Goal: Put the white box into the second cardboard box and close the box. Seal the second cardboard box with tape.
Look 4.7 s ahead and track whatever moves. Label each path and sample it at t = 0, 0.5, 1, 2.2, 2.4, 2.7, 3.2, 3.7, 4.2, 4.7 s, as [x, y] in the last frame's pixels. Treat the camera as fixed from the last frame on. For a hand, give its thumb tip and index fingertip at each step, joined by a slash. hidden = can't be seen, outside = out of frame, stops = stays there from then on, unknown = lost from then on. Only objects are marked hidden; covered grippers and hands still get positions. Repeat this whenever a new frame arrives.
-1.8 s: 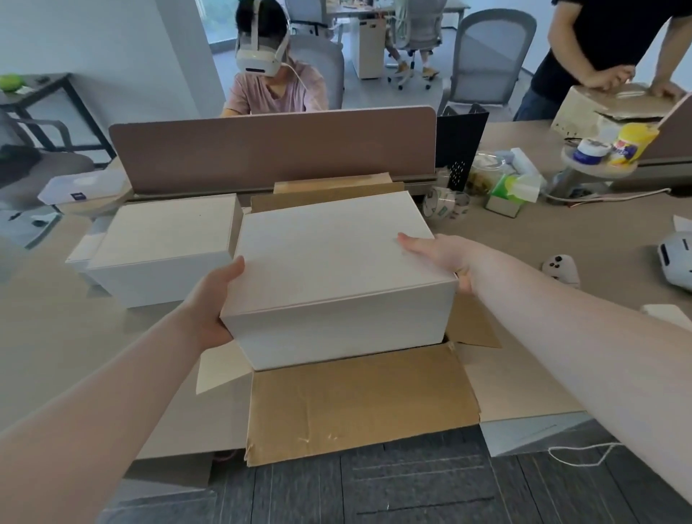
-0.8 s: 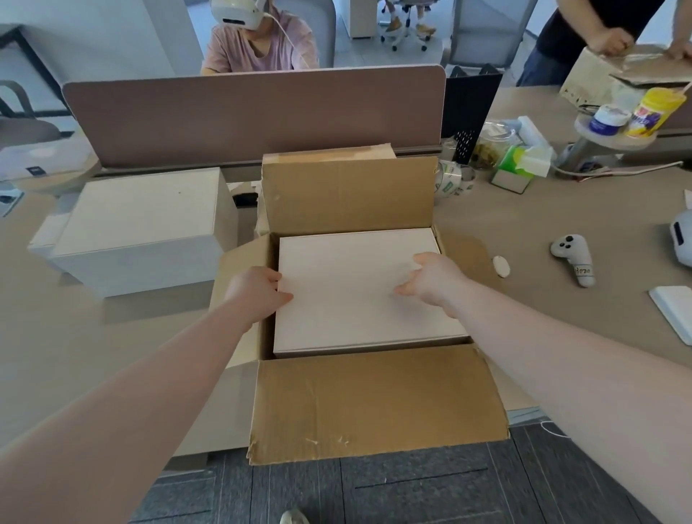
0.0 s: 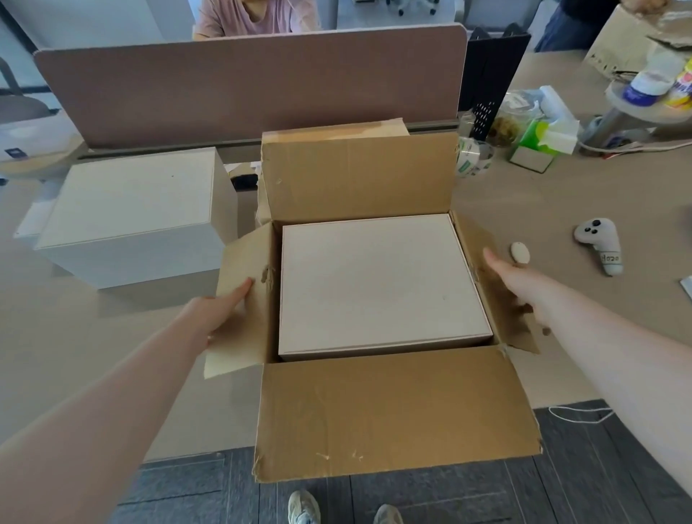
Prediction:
brown cardboard box: [381, 313] [382, 310] [378, 304] [377, 286] [379, 302] [375, 298] [376, 293] [370, 292] [372, 296] [381, 288]
left hand: [253, 277]/[221, 304] [230, 239]/[228, 238] [306, 298]/[302, 262] [281, 344]/[252, 325] [250, 357]/[266, 344] [285, 306]/[256, 339] [309, 322]/[292, 333] [314, 280]/[284, 251] [412, 258]/[389, 205] [446, 184]/[443, 162]
right hand: [480, 247]/[506, 267] [521, 228]/[551, 221] [423, 287]/[413, 263] [406, 175]/[431, 166] [403, 231]/[427, 230] [430, 234]/[443, 235] [427, 280]/[431, 236] [444, 256]/[439, 238] [482, 200]/[482, 197] [479, 139]/[488, 154]

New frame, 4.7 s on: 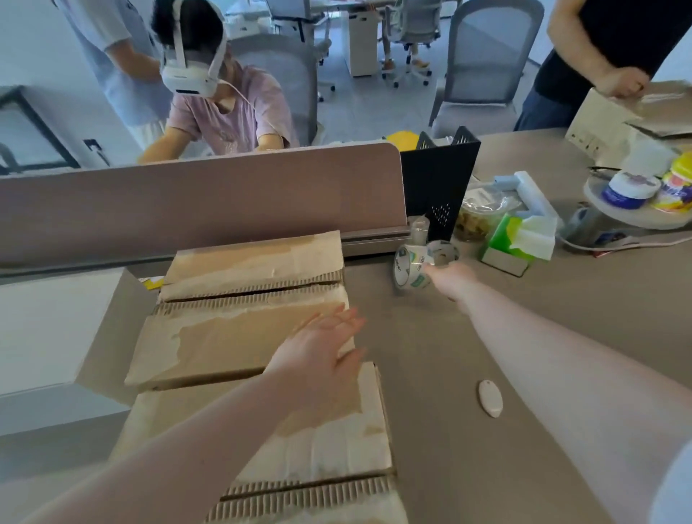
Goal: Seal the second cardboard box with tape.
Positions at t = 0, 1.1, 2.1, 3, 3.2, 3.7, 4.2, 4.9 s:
roll of clear packing tape: [412, 267] [407, 243] [248, 402] [198, 496] [175, 510] [185, 494] [221, 441] [258, 486]
left hand: [363, 341]/[366, 305] [353, 281]/[353, 276] [188, 378]/[180, 378] [48, 461]/[31, 485] [31, 465]/[6, 496] outside outside [62, 480]/[63, 489]
right hand: [424, 259]/[442, 269] [392, 230]/[422, 227] [187, 408]/[255, 406] outside/[176, 484] outside outside [72, 488]/[178, 447] [141, 491]/[220, 485]

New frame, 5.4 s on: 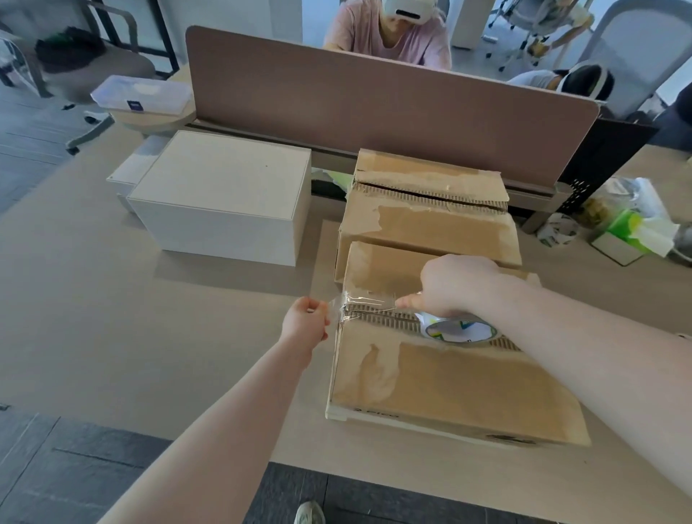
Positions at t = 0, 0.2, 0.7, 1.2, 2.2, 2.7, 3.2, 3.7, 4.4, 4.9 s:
brown cardboard box: [449, 346] [449, 346] [449, 346] [452, 347] [450, 346] [448, 345] [445, 344] [482, 345] stops
roll of clear packing tape: [457, 324] [457, 325] [455, 325] [461, 313] [606, 334] [611, 341] [629, 364] [615, 364] [614, 373] [588, 377]
left hand: [322, 304]/[324, 312] [340, 304]/[337, 316] [338, 316]/[304, 309] [393, 288]/[380, 260] [397, 292]/[383, 258] [399, 291]/[384, 258] [398, 292]/[383, 259] [548, 317]/[540, 276] [552, 329]/[546, 290] [550, 329]/[546, 291]
right hand: [396, 296]/[447, 304] [395, 297]/[443, 303] [393, 293]/[442, 304] [436, 304]/[459, 314] [548, 331]/[600, 314] [567, 323]/[611, 327] [564, 341]/[613, 351] [563, 344]/[605, 352] [583, 352]/[613, 361] [579, 354]/[596, 367]

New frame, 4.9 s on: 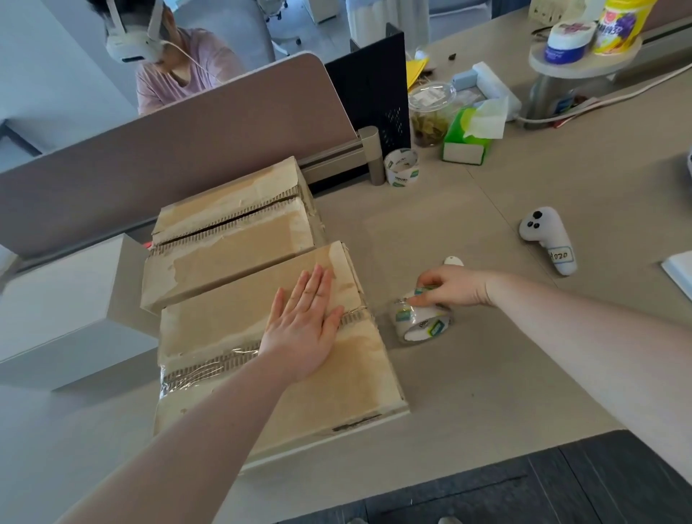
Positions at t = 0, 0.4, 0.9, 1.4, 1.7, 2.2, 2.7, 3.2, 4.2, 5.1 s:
brown cardboard box: [272, 357] [280, 353] [299, 338] stops
roll of clear packing tape: [422, 318] [423, 306] [428, 315] [430, 308] [433, 308] [428, 302] [433, 306] [437, 305] [447, 304] [446, 307]
small white oval cutter: [453, 263] [453, 263] [453, 263] [455, 269] [453, 267] [456, 261] [471, 262] [477, 270] [419, 315] [409, 322]
left hand: [336, 303]/[325, 265] [339, 304]/[330, 265] [425, 298]/[412, 306] [428, 297]/[416, 300] [431, 299]/[417, 300] [438, 291]/[412, 295] [444, 295]/[421, 300] [447, 292]/[422, 298] [441, 297]/[431, 300] [448, 297]/[432, 299]
right hand: [405, 300]/[426, 303] [397, 302]/[426, 300] [402, 312]/[423, 290] [455, 262]/[468, 253] [444, 274]/[462, 266] [452, 261]/[452, 252] [465, 252]/[466, 253] [473, 268]/[477, 254] [410, 306]/[421, 315] [405, 317]/[411, 326]

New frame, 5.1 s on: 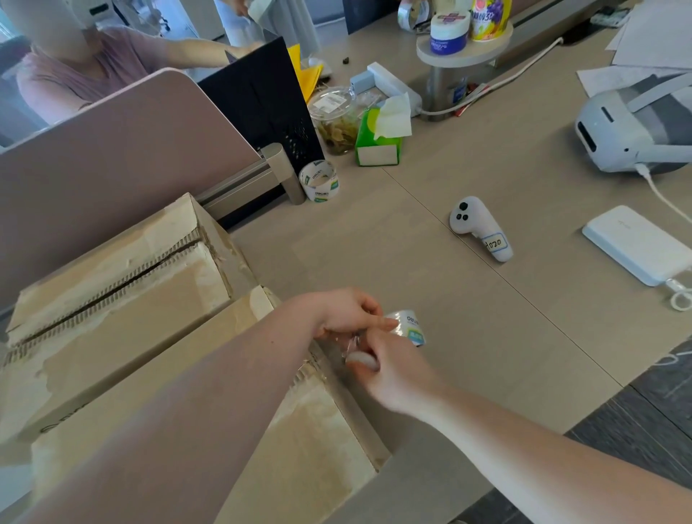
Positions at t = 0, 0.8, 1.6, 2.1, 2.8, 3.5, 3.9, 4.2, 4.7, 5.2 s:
brown cardboard box: [232, 421] [232, 421] [232, 421] [232, 421] [232, 421] [232, 421] [232, 421] [232, 421] [232, 421] [221, 446]
roll of clear packing tape: [398, 331] [395, 328] [377, 295] [326, 274] [304, 221] [300, 198] [293, 199] [297, 203] [296, 192] [293, 193]
small white oval cutter: [362, 361] [417, 245] [413, 220] stops
left hand: [397, 318]/[380, 325] [397, 319]/[379, 323] [376, 291]/[363, 289] [289, 270]/[288, 230] [263, 177]/[265, 160] [273, 155]/[271, 155] [265, 157]/[265, 155] [261, 182]/[265, 176] [268, 176]/[270, 186] [203, 300]/[202, 279]
right hand: [355, 358]/[364, 368] [414, 237]/[412, 240] [355, 297]/[358, 287] [290, 262]/[272, 234] [281, 177]/[284, 186] [285, 159]/[292, 168] [279, 155]/[290, 169] [277, 155]/[293, 162] [300, 164]/[304, 170] [275, 301]/[289, 290]

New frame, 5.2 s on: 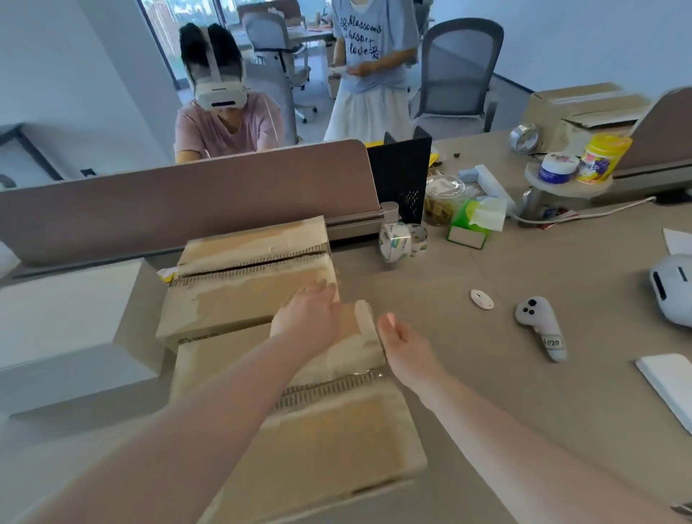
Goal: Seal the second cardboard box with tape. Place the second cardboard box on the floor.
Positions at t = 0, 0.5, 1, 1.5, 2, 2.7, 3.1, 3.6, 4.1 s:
brown cardboard box: [303, 405] [303, 410] [300, 411] [297, 413] [107, 517] outside outside outside outside
left hand: [336, 295]/[333, 281] [203, 395]/[173, 373] [183, 397]/[188, 377] [181, 406]/[206, 422] outside outside outside outside outside
right hand: [385, 315]/[387, 312] [361, 347]/[368, 355] [362, 349]/[355, 379] [366, 353]/[348, 384] [151, 425]/[144, 469] outside outside outside outside

